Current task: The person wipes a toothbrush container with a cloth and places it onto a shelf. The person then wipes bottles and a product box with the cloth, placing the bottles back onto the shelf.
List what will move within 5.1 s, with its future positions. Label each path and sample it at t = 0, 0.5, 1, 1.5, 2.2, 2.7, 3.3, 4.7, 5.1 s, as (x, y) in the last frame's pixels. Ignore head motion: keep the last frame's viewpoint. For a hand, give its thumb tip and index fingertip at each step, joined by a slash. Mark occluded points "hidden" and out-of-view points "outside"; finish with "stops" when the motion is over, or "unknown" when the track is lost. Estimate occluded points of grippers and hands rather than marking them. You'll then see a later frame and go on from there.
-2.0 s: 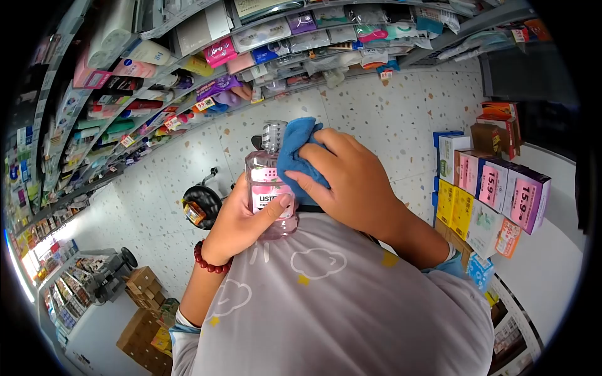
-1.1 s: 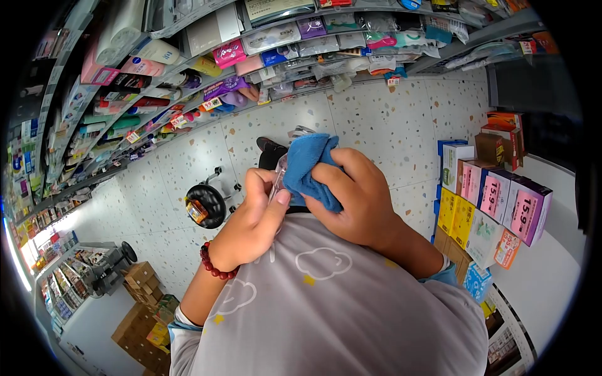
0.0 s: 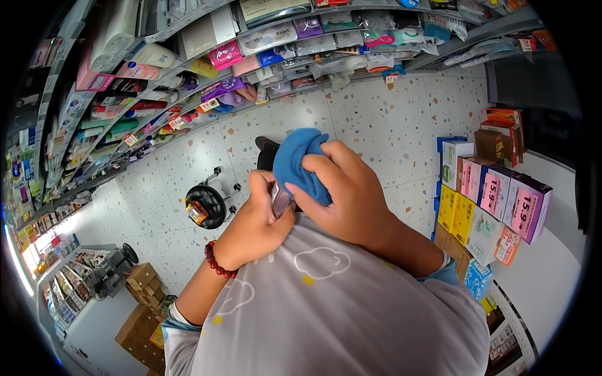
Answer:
pink Listerine mouthwash bottle: (281, 196) (277, 193) (277, 187) (282, 189) (267, 207) (218, 197) (145, 196) (168, 200) (167, 205)
blue cleaning cloth: (301, 164) (300, 163) (300, 163) (309, 166) (282, 181) (220, 184) (130, 187) (146, 192) (142, 196)
left hand: (291, 211)/(276, 182) (288, 211)/(276, 184) (288, 206)/(274, 180) (291, 208)/(279, 179) (276, 222)/(260, 196) (225, 218)/(221, 174) (153, 211)/(150, 177) (178, 211)/(173, 178) (174, 212)/(171, 182)
right hand: (297, 187)/(308, 165) (297, 185)/(306, 167) (299, 181)/(308, 163) (305, 184)/(315, 166) (279, 201)/(287, 179) (217, 202)/(223, 185) (140, 206)/(129, 192) (153, 214)/(150, 196) (149, 216)/(146, 198)

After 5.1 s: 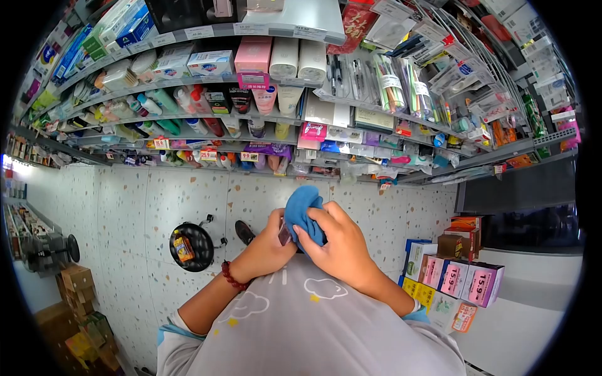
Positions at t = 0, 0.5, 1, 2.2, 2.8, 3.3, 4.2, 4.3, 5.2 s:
pink Listerine mouthwash bottle: (284, 231) (284, 237) (282, 235) (283, 242) (277, 226) (282, 232) (292, 239) (295, 243) (296, 243)
blue cleaning cloth: (304, 213) (301, 217) (301, 218) hidden (308, 223) (310, 216) (326, 225) (328, 221) (341, 221)
left hand: (301, 238)/(296, 214) (299, 242)/(296, 218) (297, 246)/(292, 213) (295, 248)/(293, 222) (288, 250)/(286, 225) (298, 244)/(301, 236) (295, 244)/(303, 239) (299, 251)/(307, 240) (294, 257)/(311, 244)

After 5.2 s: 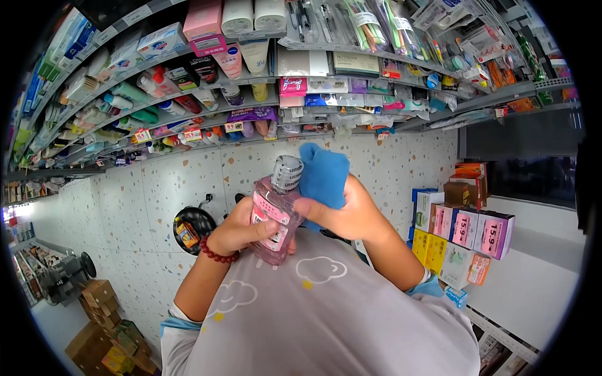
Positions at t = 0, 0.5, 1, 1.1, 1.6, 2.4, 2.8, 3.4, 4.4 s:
pink Listerine mouthwash bottle: (277, 212) (279, 198) (283, 210) (280, 205) (295, 216) (274, 195) (276, 212) (242, 164) (264, 210)
blue cleaning cloth: (324, 179) (344, 149) (298, 162) (311, 160) (283, 175) (344, 138) (266, 178) (254, 197) (250, 159)
left hand: (274, 229)/(296, 210) (289, 208)/(286, 193) (292, 227)/(299, 213) (287, 219)/(292, 208) (308, 221)/(309, 215) (243, 177)/(289, 188) (241, 167)/(285, 176) (203, 158)/(255, 145) (236, 183)/(275, 181)
right hand: (295, 216)/(302, 193) (307, 176)/(317, 153) (304, 145)/(282, 162) (309, 144)/(290, 154) (305, 186)/(305, 165) (333, 142)/(328, 127) (280, 185)/(275, 162) (254, 228)/(254, 205) (254, 184)/(257, 163)

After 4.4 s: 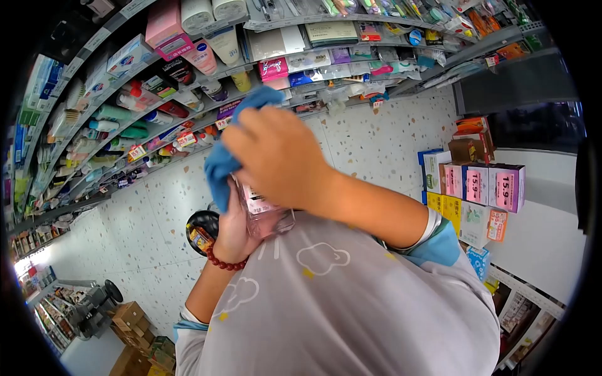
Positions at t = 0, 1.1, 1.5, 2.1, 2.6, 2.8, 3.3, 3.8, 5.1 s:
pink Listerine mouthwash bottle: (261, 197) (207, 160) (246, 199) (232, 197) (204, 166) (232, 183) (245, 204) (209, 169) (241, 202)
blue cleaning cloth: (230, 146) (235, 180) (254, 124) (236, 144) (224, 176) (235, 142) (257, 136) (231, 204) (262, 162)
left hand: (225, 175)/(266, 165) (206, 165)/(224, 155) (227, 189)/(257, 171) (207, 183)/(249, 182) (173, 156)/(224, 133) (190, 168)/(240, 154) (231, 197)/(256, 175) (183, 164)/(230, 155) (249, 207)/(262, 185)
right hand: (240, 171)/(237, 148) (254, 220)/(250, 195) (255, 138)/(262, 114) (250, 169)/(253, 139) (250, 220)/(241, 207) (244, 157)/(245, 127) (264, 129)/(264, 105) (249, 223)/(242, 188) (253, 160)/(242, 161)

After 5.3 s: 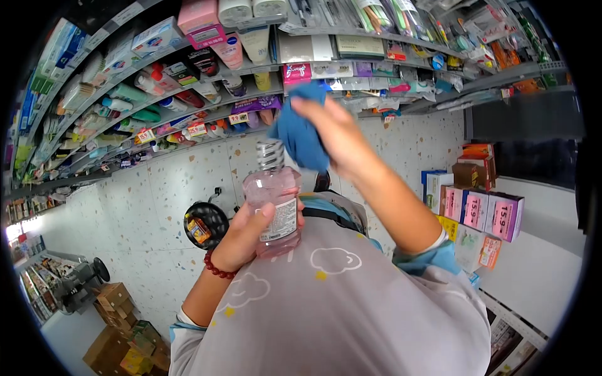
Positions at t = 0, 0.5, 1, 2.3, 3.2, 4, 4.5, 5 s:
pink Listerine mouthwash bottle: (274, 202) (255, 170) (221, 164) (187, 158) (335, 47) outside stops
blue cleaning cloth: (301, 127) (259, 192) (253, 189) (217, 170) (351, 123) (330, 41) (324, 63) (316, 83)
left hand: (269, 202)/(291, 189) (229, 177)/(268, 166) (181, 152)/(233, 155) (180, 161)/(188, 140) (340, 67)/(311, 44) (290, 61)/(288, 49) unknown
right hand: (297, 101)/(285, 102) (267, 237)/(256, 220) (284, 190)/(282, 167) (232, 220)/(221, 202) (343, 93)/(330, 93) (344, 11)/(327, 33) (334, 36)/(318, 50) (310, 57)/(303, 70)

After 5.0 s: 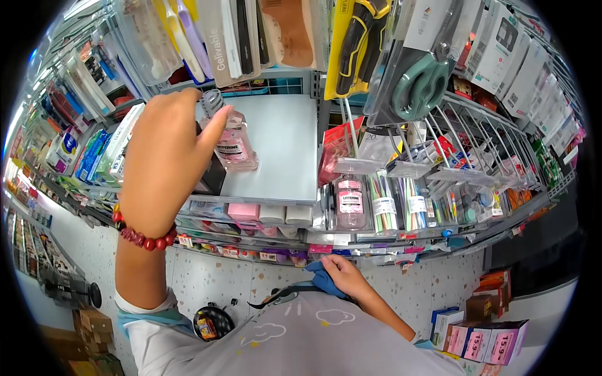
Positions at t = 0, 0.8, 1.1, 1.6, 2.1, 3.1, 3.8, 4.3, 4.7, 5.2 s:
pink Listerine mouthwash bottle: (230, 138) (262, 141) (253, 171) (226, 277) (239, 304) (223, 307) (241, 350) (250, 363) (273, 375) outside
blue cleaning cloth: (325, 279) (321, 279) (315, 280) (307, 287) (207, 277) (187, 283) (231, 354) (282, 365) outside outside
left hand: (219, 112)/(195, 97) (250, 135)/(227, 114) (226, 174)/(205, 137) (170, 250)/(181, 237) (215, 294)/(229, 290) (197, 284)/(200, 274) (200, 340)/(235, 335) (237, 356)/(277, 365) (252, 374)/outside outside/(280, 375)
right hand: (324, 259)/(318, 263) (318, 267)/(318, 264) (311, 286)/(315, 268) (304, 297)/(302, 280) (204, 283)/(206, 266) (197, 309)/(197, 299) (227, 367)/(231, 346) outside outside outside

